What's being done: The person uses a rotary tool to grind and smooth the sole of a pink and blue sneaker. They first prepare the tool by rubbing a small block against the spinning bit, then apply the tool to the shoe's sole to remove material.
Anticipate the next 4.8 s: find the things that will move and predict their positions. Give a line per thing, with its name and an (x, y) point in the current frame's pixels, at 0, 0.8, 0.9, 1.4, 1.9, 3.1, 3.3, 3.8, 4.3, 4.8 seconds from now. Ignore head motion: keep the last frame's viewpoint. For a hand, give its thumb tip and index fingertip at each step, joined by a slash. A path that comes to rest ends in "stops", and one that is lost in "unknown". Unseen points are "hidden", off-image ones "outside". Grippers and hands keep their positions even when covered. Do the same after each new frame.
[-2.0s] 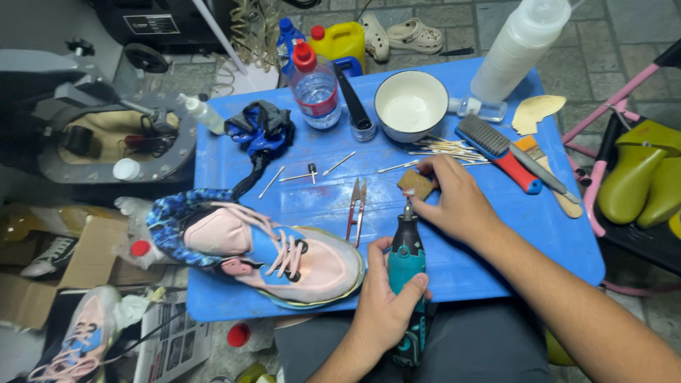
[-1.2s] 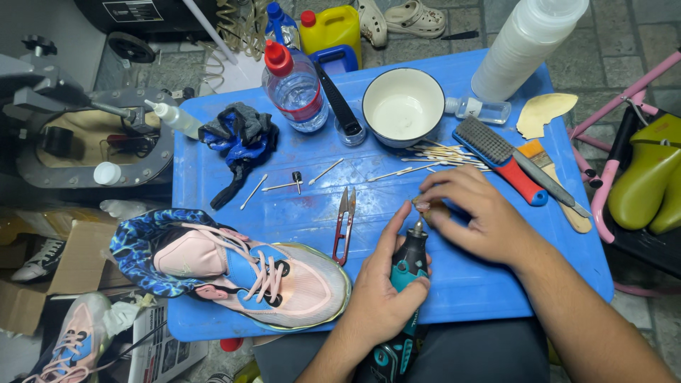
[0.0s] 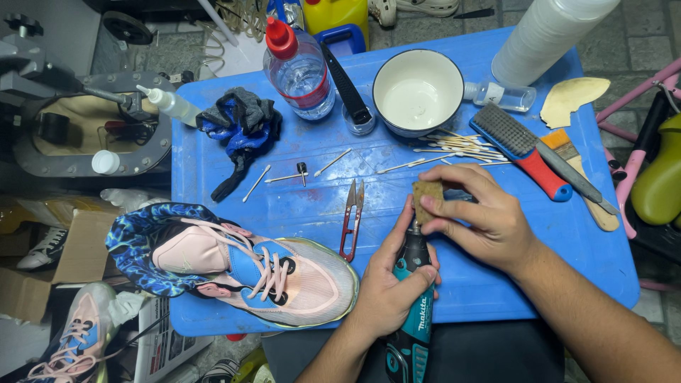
small tan block: (428, 201) (464, 271) (464, 271) (469, 244) (444, 183) (417, 207) (431, 175) (424, 210) (418, 206) (421, 194)
left hand: (433, 272)/(409, 200) (428, 271)/(397, 197) (427, 269)/(395, 196) (418, 263)/(393, 203) (420, 263)/(401, 204) (428, 268)/(398, 198) (434, 271)/(407, 198) (431, 264)/(400, 196) (437, 261)/(404, 201) (439, 261)/(404, 196)
right hand: (426, 233)/(423, 202) (443, 212)/(441, 198) (445, 238)/(442, 223) (469, 271)/(460, 221) (435, 213)/(437, 173) (421, 233)/(413, 210) (428, 198)/(423, 173) (424, 234)/(416, 213) (417, 229)/(405, 204) (417, 216)/(409, 193)

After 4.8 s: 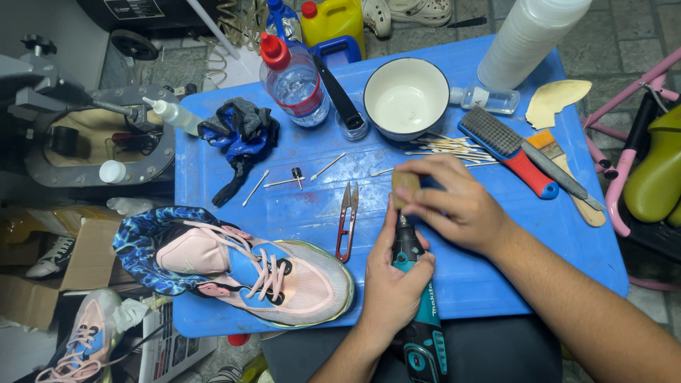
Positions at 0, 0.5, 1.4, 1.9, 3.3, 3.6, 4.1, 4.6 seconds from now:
small tan block: (405, 189) (420, 179) (416, 186) (428, 164) (420, 183) (421, 174) (409, 200) (407, 196)
left hand: (432, 257)/(397, 197) (430, 259)/(395, 197) (431, 261)/(398, 197) (428, 259)/(396, 196) (433, 259)/(399, 197) (433, 262)/(402, 198) (434, 259)/(408, 200) (435, 257)/(415, 202)
right hand: (408, 214)/(399, 192) (423, 205)/(422, 181) (415, 206)/(412, 188) (440, 165)/(431, 156) (425, 207)/(421, 183) (421, 193)/(417, 172) (417, 225)/(408, 200) (416, 219)/(408, 195)

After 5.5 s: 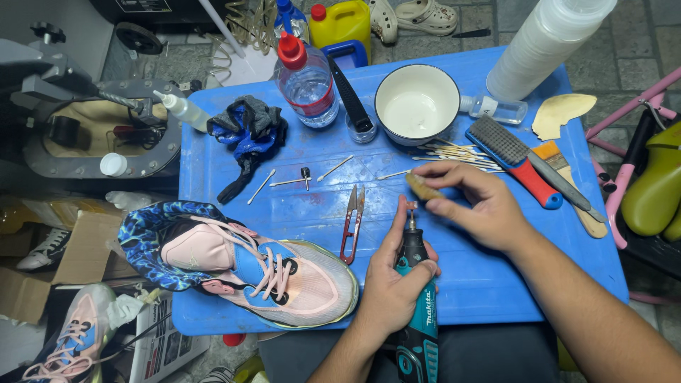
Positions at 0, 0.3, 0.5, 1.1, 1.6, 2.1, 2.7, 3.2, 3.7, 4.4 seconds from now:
small tan block: (424, 189) (441, 180) (429, 193) (433, 175) (435, 179) (430, 196) (418, 199) (423, 202) (428, 197) (438, 186)
right hand: (433, 207)/(429, 190) (470, 179)/(464, 175) (437, 221)/(435, 196) (435, 200)/(429, 178) (437, 203)/(433, 182) (434, 220)/(428, 206) (426, 219)/(414, 204) (426, 227)/(417, 206) (425, 222)/(419, 198) (434, 208)/(435, 190)

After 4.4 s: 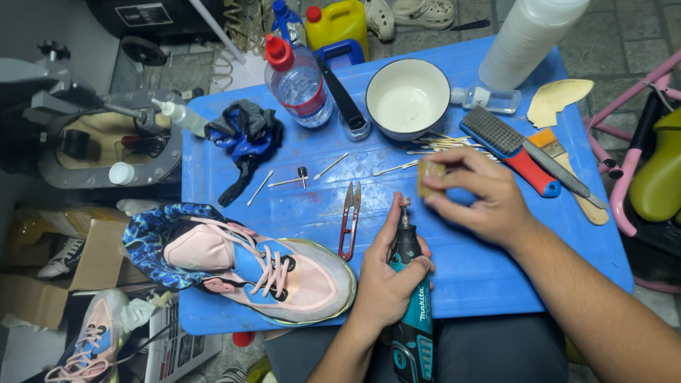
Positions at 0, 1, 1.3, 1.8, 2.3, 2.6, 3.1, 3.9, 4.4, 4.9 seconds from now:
small tan block: (430, 179) (430, 186) (421, 190) (420, 186) (426, 194) (429, 192) (429, 192) (429, 192) (432, 173) (413, 199)
right hand: (429, 202)/(429, 183) (430, 214)/(426, 192) (421, 216)/(415, 195) (420, 211)/(415, 189) (423, 209)/(415, 187) (418, 205)/(416, 198) (417, 205)/(418, 199) (446, 185)/(445, 165) (449, 179)/(435, 160) (424, 224)/(416, 203)

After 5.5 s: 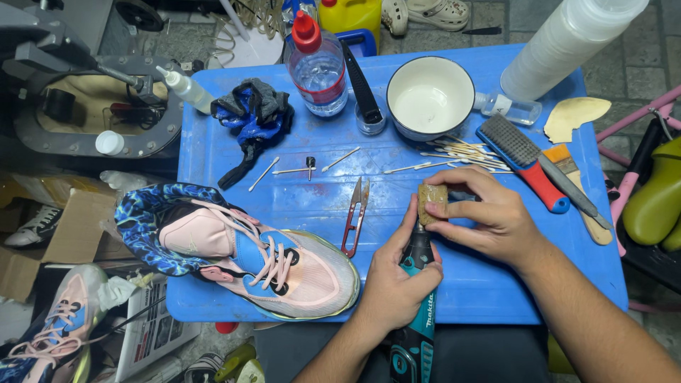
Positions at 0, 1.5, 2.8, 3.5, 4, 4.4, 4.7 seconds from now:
small tan block: (432, 204) (447, 189) (469, 171) (456, 194) (450, 195) (458, 186) (445, 195)
right hand: (432, 228)/(429, 206) (437, 213)/(432, 190) (455, 191)/(452, 166) (449, 222)/(449, 190) (446, 222)/(447, 192) (452, 210)/(453, 182) (442, 219)/(439, 193)

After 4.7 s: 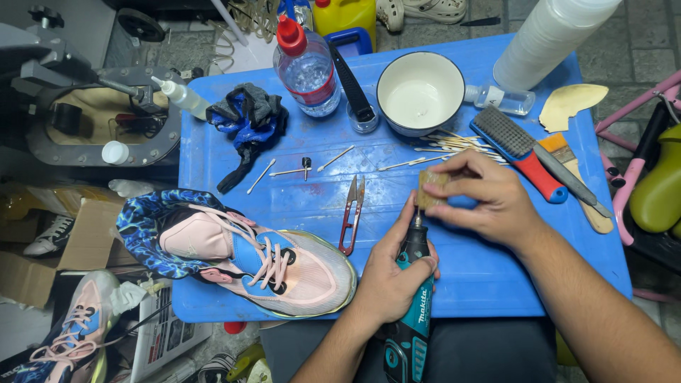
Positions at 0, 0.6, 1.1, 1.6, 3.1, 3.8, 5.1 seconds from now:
small tan block: (431, 189) (434, 196) (429, 200) (447, 162) (434, 176) (430, 195) (437, 185)
left hand: (432, 262)/(412, 192) (428, 263)/(408, 191) (429, 265)/(409, 191) (430, 263)/(395, 189) (433, 260)/(417, 191) stops
right hand: (434, 213)/(429, 188) (438, 226)/(434, 197) (432, 229)/(428, 201) (448, 187)/(452, 128) (421, 171)/(421, 172) (409, 197)/(411, 197) (422, 170)/(424, 170)

